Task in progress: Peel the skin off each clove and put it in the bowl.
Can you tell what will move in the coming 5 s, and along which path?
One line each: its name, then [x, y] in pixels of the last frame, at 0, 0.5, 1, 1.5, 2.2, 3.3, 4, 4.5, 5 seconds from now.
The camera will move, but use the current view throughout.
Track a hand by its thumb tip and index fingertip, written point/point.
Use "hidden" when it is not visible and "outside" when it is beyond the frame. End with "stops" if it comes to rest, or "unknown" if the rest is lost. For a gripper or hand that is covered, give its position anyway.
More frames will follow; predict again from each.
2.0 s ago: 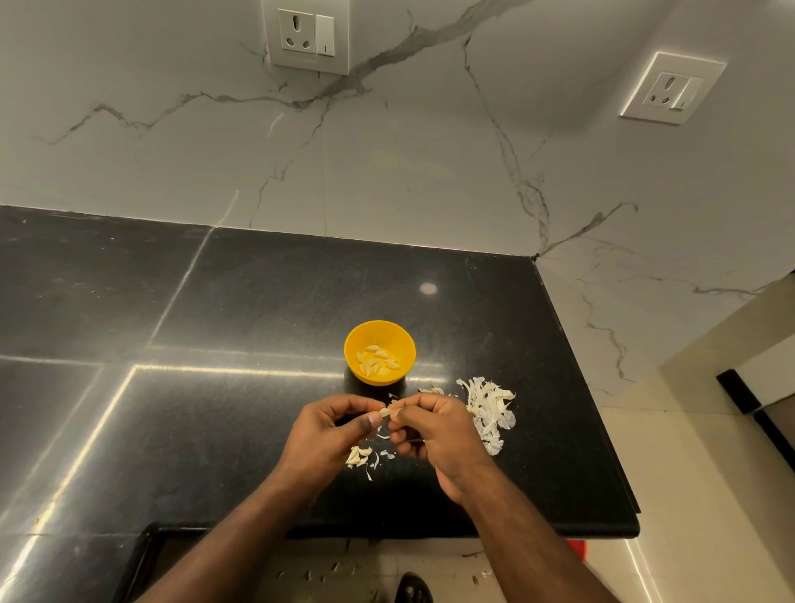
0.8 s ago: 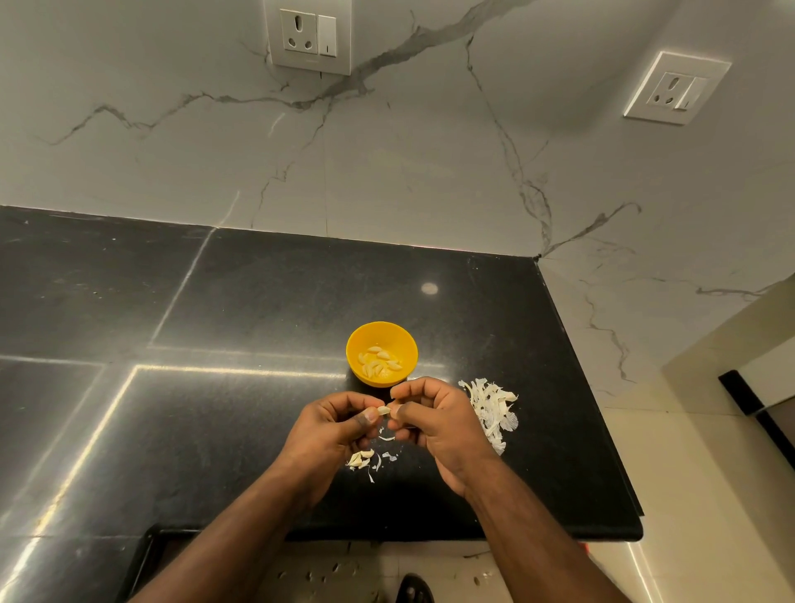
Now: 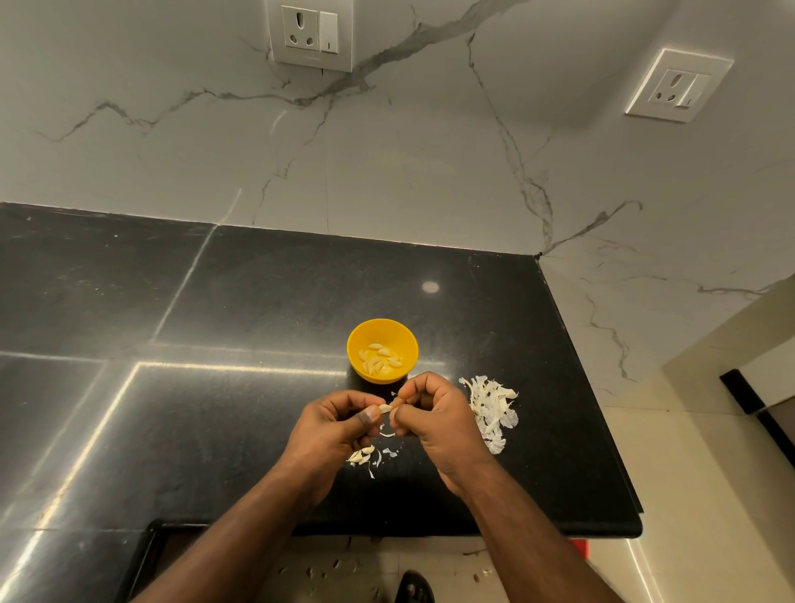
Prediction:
small pale garlic clove: [385, 408] [390, 410] [386, 407] [384, 414] [388, 421] [381, 422] [381, 430] [375, 423] [369, 422]
left hand: [375, 412]/[384, 408] [380, 415]/[389, 412] [375, 413]/[386, 408] [375, 412]/[386, 417] [377, 423]/[384, 416] [371, 418]/[377, 409] [374, 429]/[376, 419] [365, 425]/[379, 416] [365, 423]/[369, 412]
right hand: [395, 417]/[397, 401] [399, 415]/[402, 407] [427, 408]/[413, 406] [393, 417]/[385, 402] [392, 420]/[389, 422] [388, 424]/[382, 427] [421, 406]/[418, 414] [399, 409]/[391, 390] [375, 424]/[367, 412]

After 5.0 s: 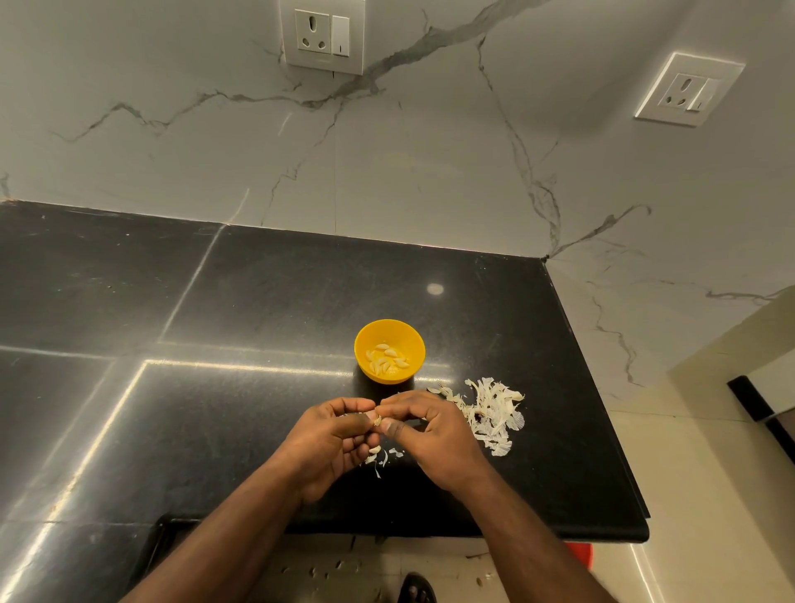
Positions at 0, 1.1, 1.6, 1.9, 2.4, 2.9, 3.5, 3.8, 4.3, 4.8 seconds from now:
left hand: [373, 422]/[376, 411] [378, 415]/[383, 412] [375, 419]/[382, 414] [377, 415]/[379, 404] [374, 417]/[379, 408] [370, 403]/[375, 397] [378, 412]/[379, 403] [379, 411]/[377, 404] [387, 420]/[390, 415] [380, 419]/[384, 415]
right hand: [383, 424]/[375, 411] [388, 416]/[394, 410] [392, 421]/[397, 410] [391, 411]/[392, 401] [388, 412]/[390, 397] [405, 412]/[403, 397] [398, 413]/[391, 389] [387, 412]/[385, 403] [390, 414]/[387, 412] [408, 406]/[406, 410]

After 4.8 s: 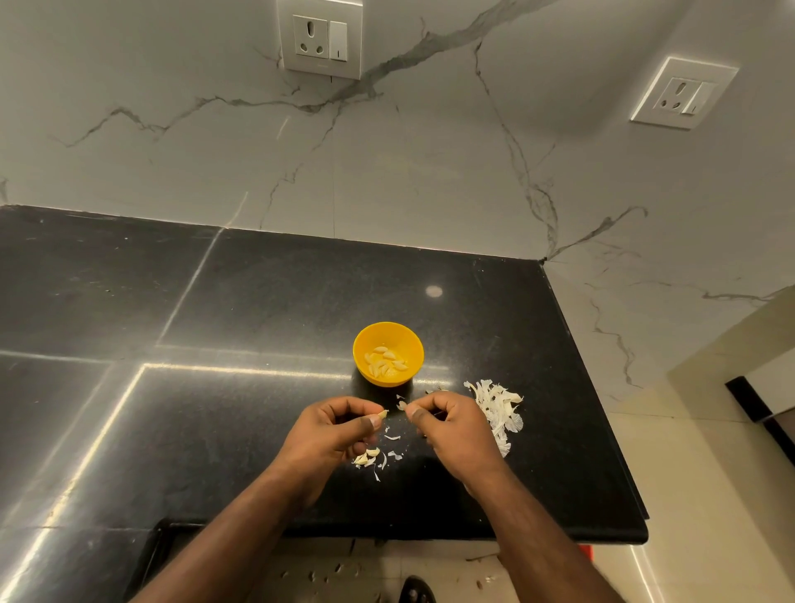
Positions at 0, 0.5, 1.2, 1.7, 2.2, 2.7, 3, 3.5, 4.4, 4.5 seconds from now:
right hand: [407, 409]/[405, 413] [392, 421]/[390, 404] [394, 420]/[391, 405] [394, 412]/[392, 397] [403, 413]/[397, 399] [436, 395]/[428, 391] [426, 395]/[421, 383] [392, 417]/[389, 420] stops

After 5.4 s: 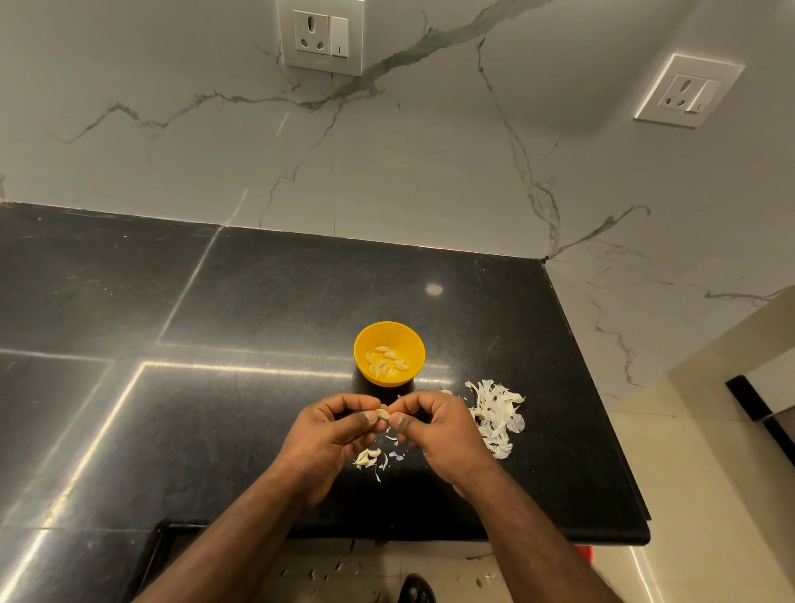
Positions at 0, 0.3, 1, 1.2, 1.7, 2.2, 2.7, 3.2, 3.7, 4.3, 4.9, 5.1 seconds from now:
small pale garlic clove: [383, 414] [382, 413] [387, 416] [384, 415] [404, 409] [392, 420] [393, 415] [409, 412] [381, 338] hidden hidden hidden
left hand: [370, 418]/[375, 408] [370, 416]/[375, 405] [381, 420]/[379, 409] [379, 413]/[380, 410] [374, 414]/[384, 400] [386, 419]/[387, 423] [370, 408]/[369, 427] [347, 418]/[353, 408] [344, 418]/[349, 410] [347, 426]/[353, 415] [349, 428]/[358, 422] [368, 424]/[369, 412]
right hand: [391, 417]/[386, 415] [395, 414]/[390, 415] [392, 411]/[389, 390] [386, 421]/[380, 401] [402, 405]/[405, 408] [405, 413]/[395, 402] [395, 421]/[398, 412] [405, 425]/[404, 414] [397, 387]/[391, 378] [377, 444]/[371, 437] [382, 422]/[380, 419] [384, 412]/[375, 410]

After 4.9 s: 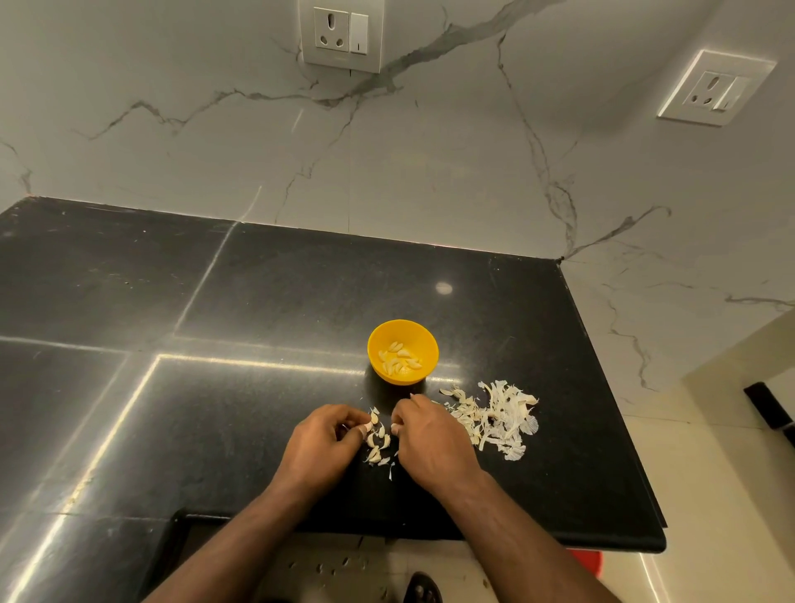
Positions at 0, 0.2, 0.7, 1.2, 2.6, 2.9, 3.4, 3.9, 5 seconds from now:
small pale garlic clove: [396, 428] [397, 415] [393, 416] [392, 417] [393, 415] [393, 415] [398, 414] [393, 406] [390, 410]
left hand: [363, 425]/[372, 419] [382, 422]/[382, 410] [385, 417]/[389, 413] [382, 413]/[392, 413] [387, 420]/[392, 412] [387, 420]/[390, 413] [393, 422]/[396, 416] [385, 411]/[393, 408] [388, 410]/[396, 419]

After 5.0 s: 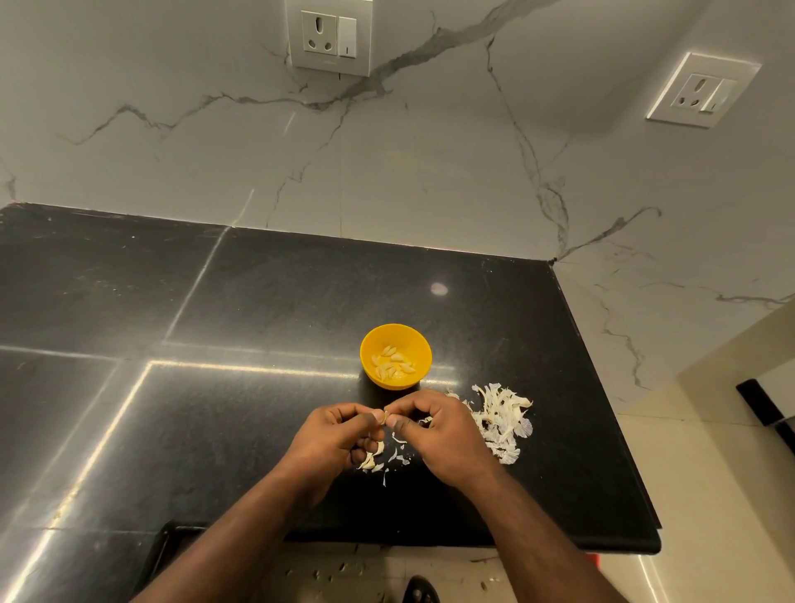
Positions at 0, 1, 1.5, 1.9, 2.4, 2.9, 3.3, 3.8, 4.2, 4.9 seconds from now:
right hand: [390, 418]/[385, 413] [388, 418]/[382, 417] [393, 417]/[386, 410] [396, 418]/[393, 407] [391, 420]/[394, 403] [417, 420]/[412, 412] [394, 419]/[391, 410] [393, 420]/[388, 424] [394, 423]/[389, 425] [394, 424]/[392, 411]

